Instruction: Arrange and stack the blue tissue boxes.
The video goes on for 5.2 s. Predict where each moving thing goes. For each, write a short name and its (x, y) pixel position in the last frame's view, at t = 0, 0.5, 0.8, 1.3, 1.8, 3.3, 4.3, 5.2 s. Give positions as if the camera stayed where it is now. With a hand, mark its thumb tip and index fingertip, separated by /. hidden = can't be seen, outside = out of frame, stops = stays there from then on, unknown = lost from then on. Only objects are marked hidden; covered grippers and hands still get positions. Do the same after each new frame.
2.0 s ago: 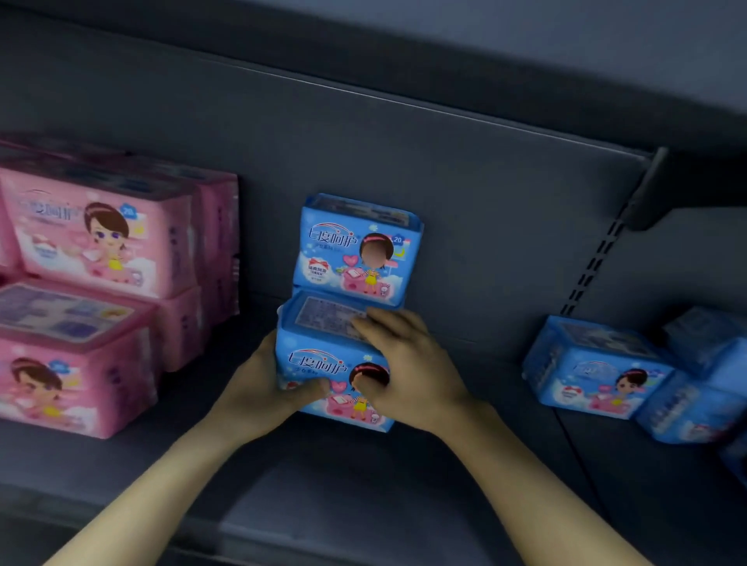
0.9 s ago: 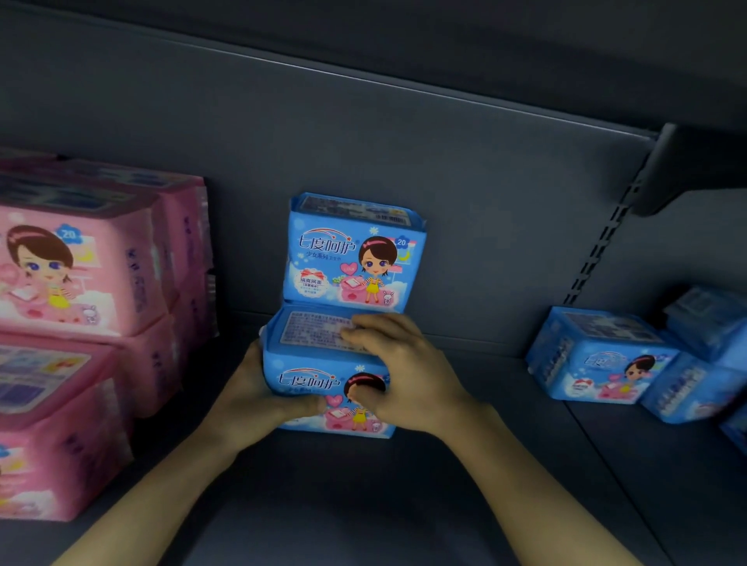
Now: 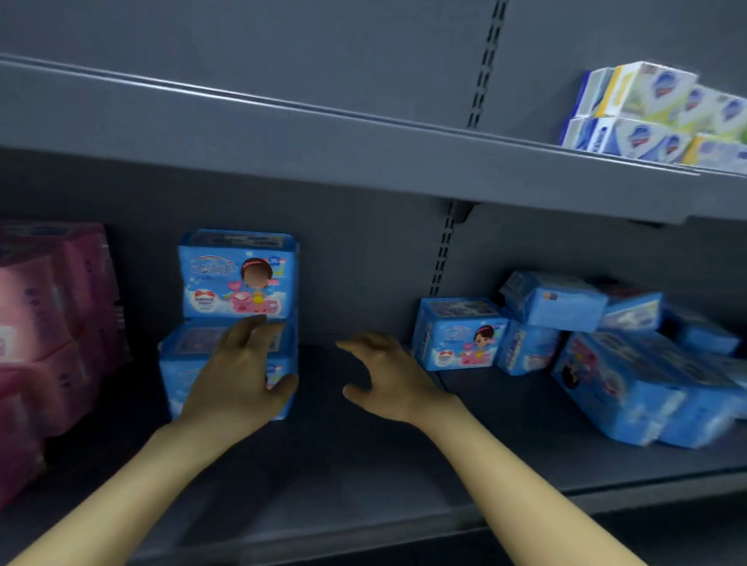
blue tissue pack with cartoon girl: (460, 334) (460, 334) (460, 334) (457, 332) (456, 332) (441, 384) (432, 385) (385, 354)
left hand: (290, 375)/(279, 321) (449, 406)/(430, 353) (476, 409)/(453, 360) (451, 392)/(434, 350) (453, 380)/(426, 324) (437, 391)/(432, 341) (434, 404)/(418, 350) (380, 369)/(360, 327)
right hand: (342, 381)/(335, 332) (467, 402)/(450, 353) (484, 392)/(468, 343) (460, 356)/(453, 303) (467, 354)/(461, 308) (484, 412)/(485, 341) (456, 393)/(451, 340) (405, 363)/(402, 315)

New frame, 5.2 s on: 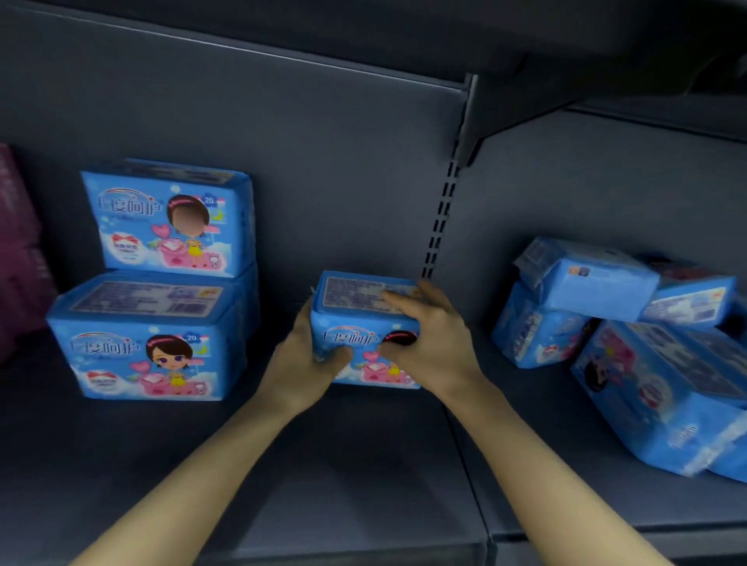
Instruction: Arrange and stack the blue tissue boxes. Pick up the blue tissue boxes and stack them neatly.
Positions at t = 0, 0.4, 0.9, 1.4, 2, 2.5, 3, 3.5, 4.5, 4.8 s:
blue tissue pack with cartoon girl: (368, 330) (326, 302) (317, 301) (308, 301) stops
blue tissue pack with cartoon girl: (654, 397) (654, 397) (654, 397) (654, 397) (654, 397) (654, 397) (624, 380) (614, 382) (580, 393) (562, 398)
left hand: (347, 348)/(329, 294) (312, 315)/(282, 270) (308, 315)/(250, 269) (316, 338)/(267, 283) (332, 338)/(302, 280) (470, 394)/(465, 333) (603, 452)/(589, 387) (640, 449)/(622, 391) (693, 460)/(566, 344) (602, 438)/(522, 331)
right hand: (378, 343)/(380, 283) (330, 313)/(334, 259) (322, 305)/(321, 258) (315, 304)/(313, 257) (333, 335)/(333, 276) (468, 394)/(473, 334) (665, 416)/(715, 375) (643, 373)/(701, 364) (639, 354)/(649, 348) (698, 372)/(662, 347)

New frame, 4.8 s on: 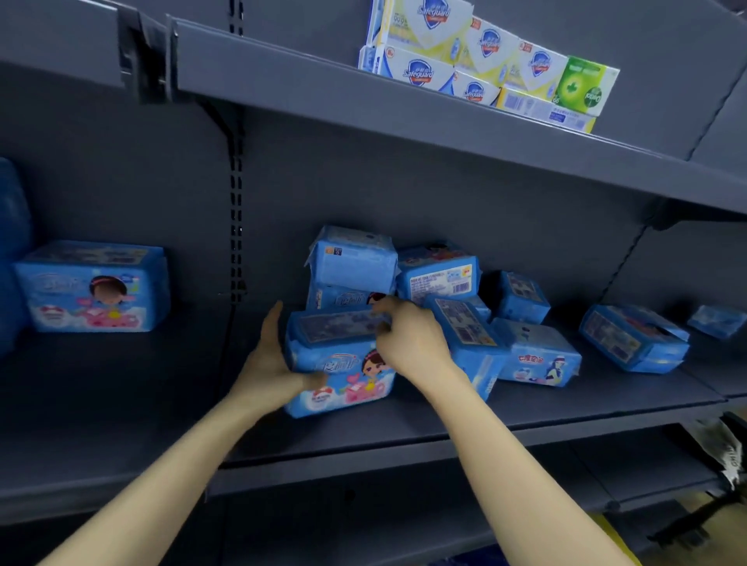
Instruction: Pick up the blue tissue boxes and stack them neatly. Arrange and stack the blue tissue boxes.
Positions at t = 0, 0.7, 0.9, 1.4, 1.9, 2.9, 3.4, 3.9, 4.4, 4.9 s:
blue tissue pack with cartoon girl: (341, 359) (321, 356) (307, 360) (190, 330) (154, 269) (136, 229) (136, 231) (145, 228) stops
left hand: (326, 381)/(281, 301) (300, 378)/(281, 330) (282, 381)/(260, 331) (134, 348)/(89, 297) (47, 283)/(18, 229) (39, 211)/outside (33, 206)/(11, 211) (114, 291)/(118, 253) (274, 367)/(290, 320) (342, 401)/(362, 354)
right hand: (385, 322)/(375, 306) (339, 360)/(331, 317) (323, 358)/(311, 318) (182, 327)/(169, 281) (98, 265)/(89, 214) (93, 208)/(85, 164) (102, 210)/(89, 167) (135, 271)/(148, 214) (294, 364)/(319, 311) (412, 396)/(441, 355)

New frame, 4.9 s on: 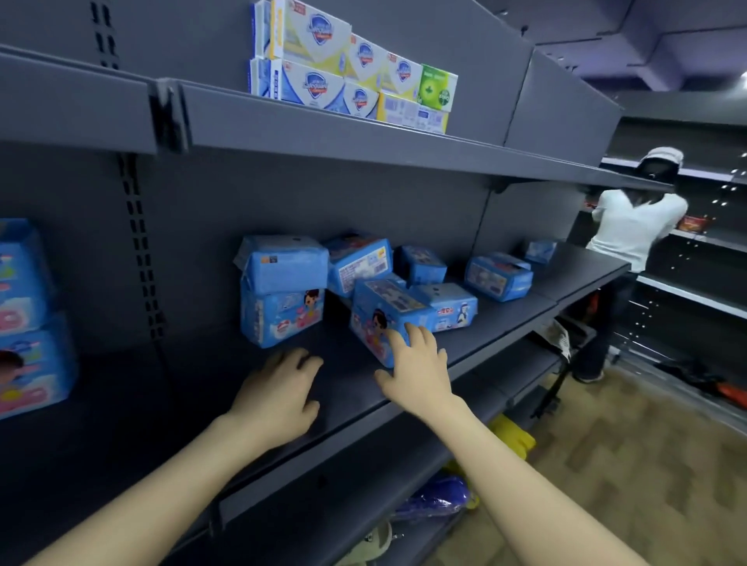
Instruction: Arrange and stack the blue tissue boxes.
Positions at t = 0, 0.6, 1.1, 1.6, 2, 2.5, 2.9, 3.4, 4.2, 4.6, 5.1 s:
blue tissue pack with cartoon girl: (389, 319) (387, 320) (388, 322) (391, 322) (387, 329) (384, 334) (382, 335) (383, 335) (362, 345) (336, 359) (264, 396)
left hand: (325, 390)/(327, 346) (358, 376)/(351, 339) (390, 356)/(379, 316) (399, 353)/(386, 307) (384, 356)/(368, 313) (377, 355)/(349, 305) (379, 352)/(344, 307) (383, 354)/(360, 306) (367, 370)/(331, 330) (338, 389)/(305, 354) (281, 434)/(226, 401)
right hand: (378, 367)/(390, 326) (390, 328)/(407, 300) (383, 322)/(401, 302) (382, 322)/(400, 299) (402, 332)/(404, 313) (417, 325)/(396, 310) (409, 334)/(395, 285) (407, 328)/(394, 294) (392, 340)/(384, 291) (368, 350)/(352, 299) (301, 380)/(275, 318)

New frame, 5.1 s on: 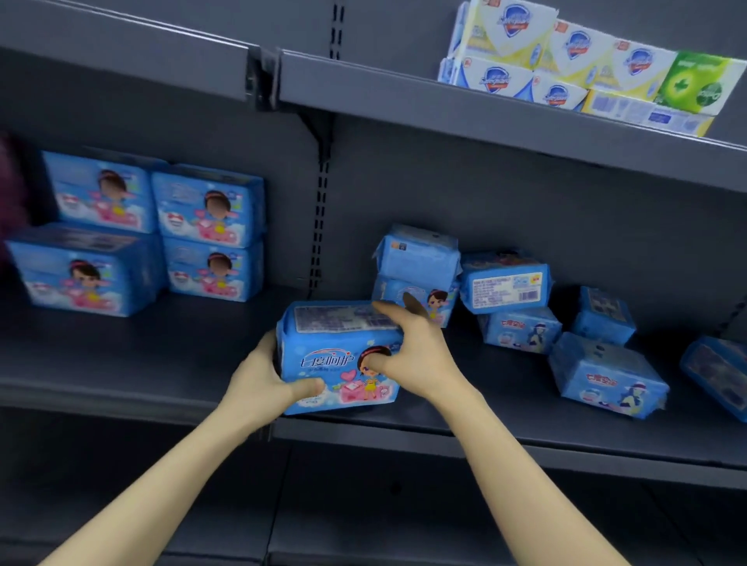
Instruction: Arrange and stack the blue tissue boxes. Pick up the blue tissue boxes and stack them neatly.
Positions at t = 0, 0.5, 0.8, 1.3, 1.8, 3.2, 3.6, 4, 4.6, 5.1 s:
blue tissue pack with cartoon girl: (340, 356) (250, 351) (213, 345) (189, 313) (189, 294) (182, 285) (181, 283) stops
left hand: (325, 388)/(305, 341) (229, 380)/(220, 332) (193, 371)/(184, 322) (172, 335)/(168, 290) (174, 313)/(174, 272) (154, 292)/(131, 285) (154, 286)/(127, 284) (155, 294)/(126, 290) (155, 291)/(135, 289) (192, 298)/(200, 287)
right hand: (366, 355)/(370, 292) (278, 341)/(264, 299) (241, 334)/(229, 292) (218, 304)/(209, 271) (215, 288)/(210, 258) (205, 287)/(208, 258) (205, 286)/(211, 256) (208, 285)/(212, 257) (207, 285)/(214, 256) (228, 299)/(245, 254)

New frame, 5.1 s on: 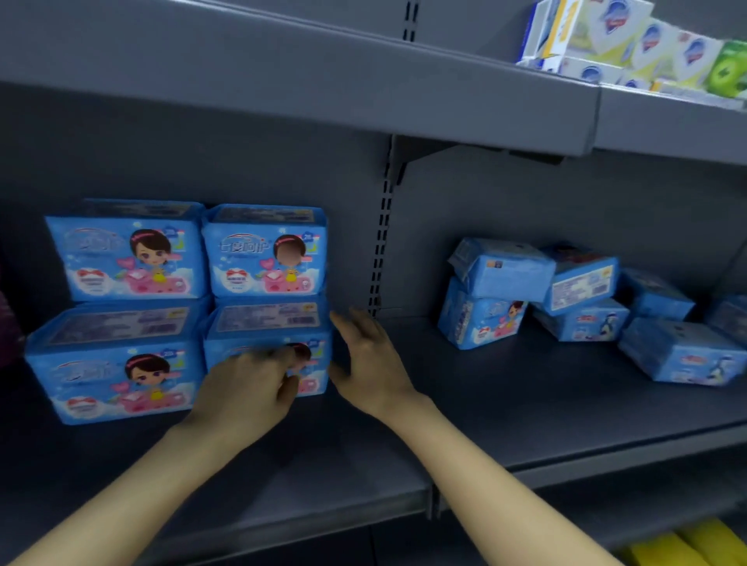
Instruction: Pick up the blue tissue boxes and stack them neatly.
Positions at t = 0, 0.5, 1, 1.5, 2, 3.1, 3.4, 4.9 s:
left hand: (295, 371)/(294, 354) (452, 377)/(455, 340) (618, 398)/(614, 362) (703, 402)/(694, 370) (686, 376)/(679, 345) (625, 336)/(610, 307) (589, 327)/(564, 291) (600, 287)/(572, 255)
right hand: (329, 361)/(332, 303) (469, 385)/(471, 329) (633, 406)/(629, 352) (717, 415)/(708, 365) (699, 389)/(691, 344) (635, 320)/(623, 283) (622, 307)/(620, 264) (633, 308)/(629, 281)

